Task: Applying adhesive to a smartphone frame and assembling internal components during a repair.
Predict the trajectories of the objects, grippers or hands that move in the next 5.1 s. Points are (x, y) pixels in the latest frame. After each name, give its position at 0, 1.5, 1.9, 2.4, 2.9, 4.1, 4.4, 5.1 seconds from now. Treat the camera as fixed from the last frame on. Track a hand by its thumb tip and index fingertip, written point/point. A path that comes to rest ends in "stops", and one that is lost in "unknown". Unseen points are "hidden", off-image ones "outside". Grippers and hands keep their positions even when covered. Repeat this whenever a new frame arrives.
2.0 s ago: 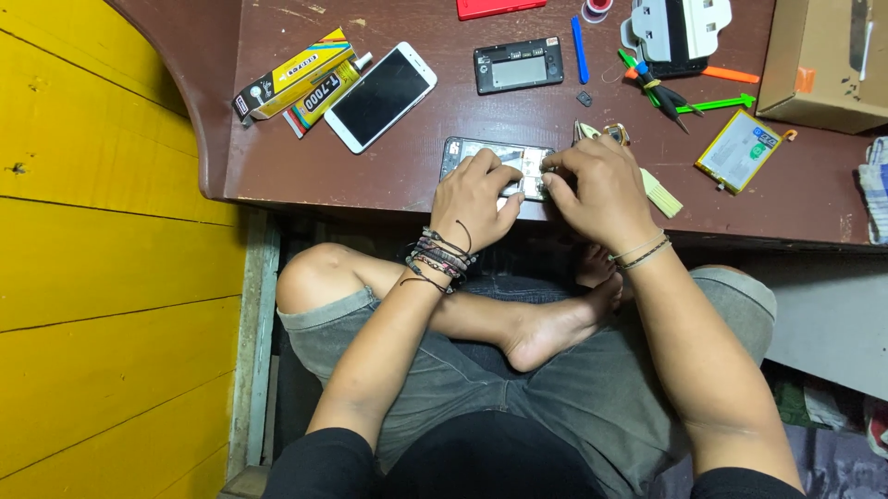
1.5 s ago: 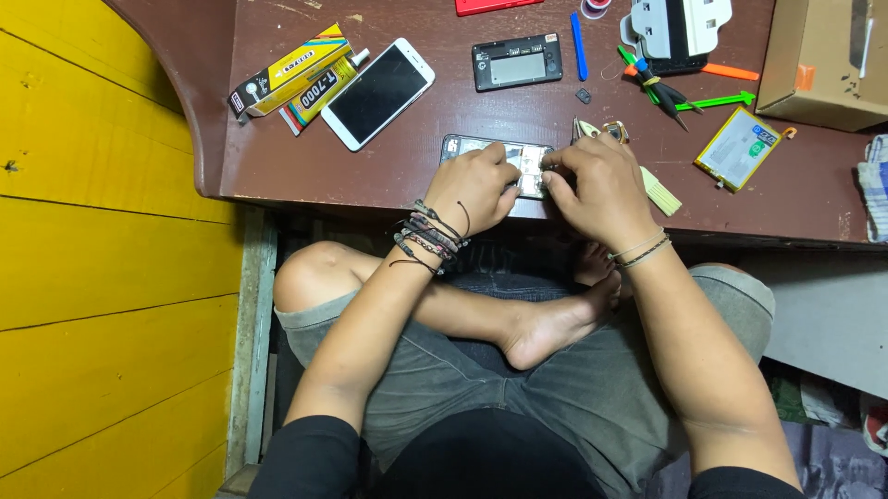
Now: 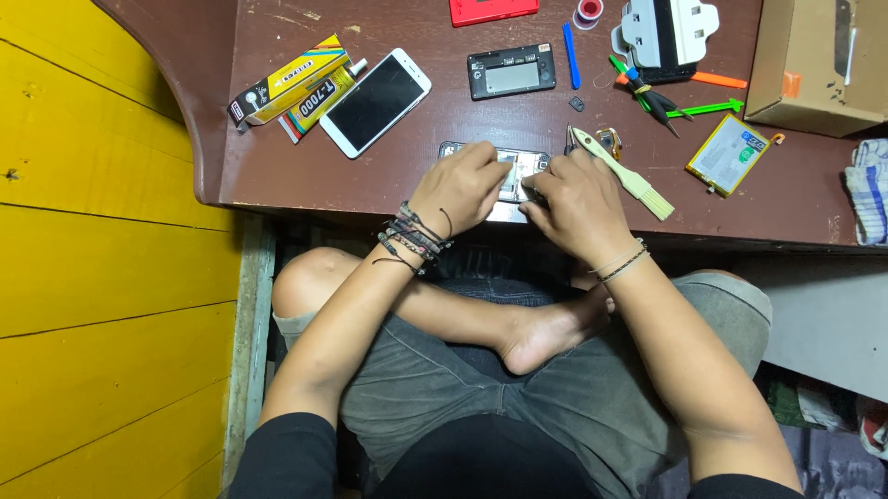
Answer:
opened smartphone frame with exposed circuit board: (495, 172) (490, 190) (497, 198) stops
left hand: (501, 178)/(498, 174) (504, 219)/(483, 178) (515, 238)/(487, 184) (518, 244)/(504, 182) stops
right hand: (530, 205)/(533, 185) (519, 196)/(519, 183) (524, 192)/(525, 186) (544, 185)/(541, 178) (535, 195)/(537, 187) (531, 181)/(538, 189) (534, 185)/(537, 187) (542, 182)/(542, 179)

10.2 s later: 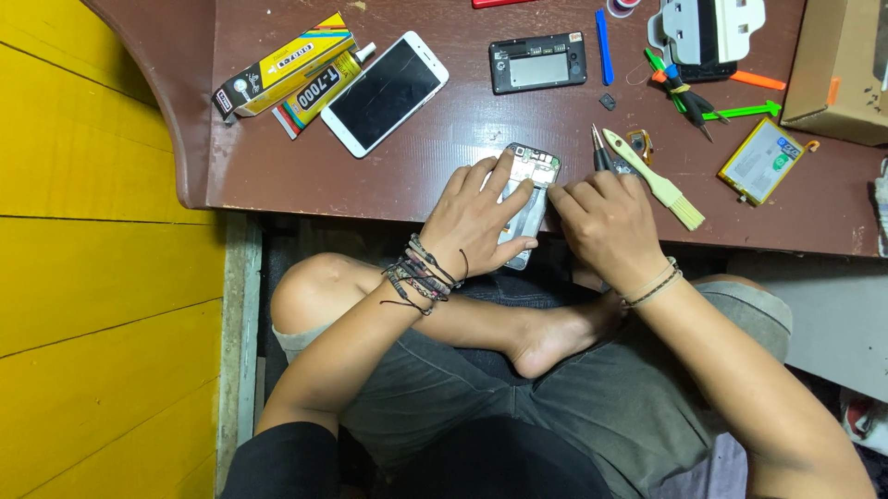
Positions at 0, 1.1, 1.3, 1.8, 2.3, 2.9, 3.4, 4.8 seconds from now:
left hand: (540, 238)/(527, 180) (539, 237)/(520, 176) (537, 234)/(524, 180) (535, 232)/(525, 180) (535, 233)/(524, 180) (536, 232)/(522, 183) (535, 232)/(522, 183) (532, 217)/(492, 143)
right hand: (560, 198)/(551, 188) (561, 197)/(553, 185) (563, 196)/(553, 183) (560, 189)/(539, 184) (554, 195)/(539, 182) (556, 192)/(543, 187) (567, 194)/(550, 178) (534, 198)/(540, 168)

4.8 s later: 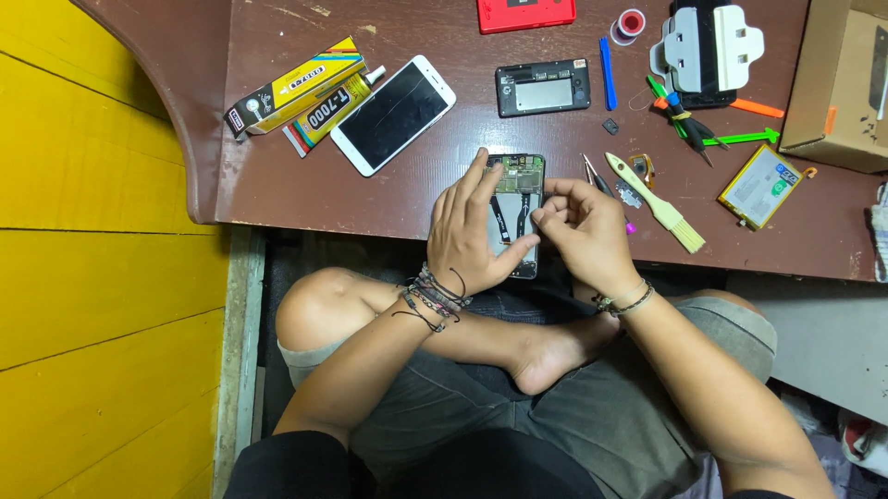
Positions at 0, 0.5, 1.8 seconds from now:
left hand: (538, 235)/(500, 164) (518, 214)/(495, 159) (487, 202)/(471, 157)
right hand: (539, 217)/(544, 187) (536, 219)/(542, 189) (521, 191)/(516, 197)

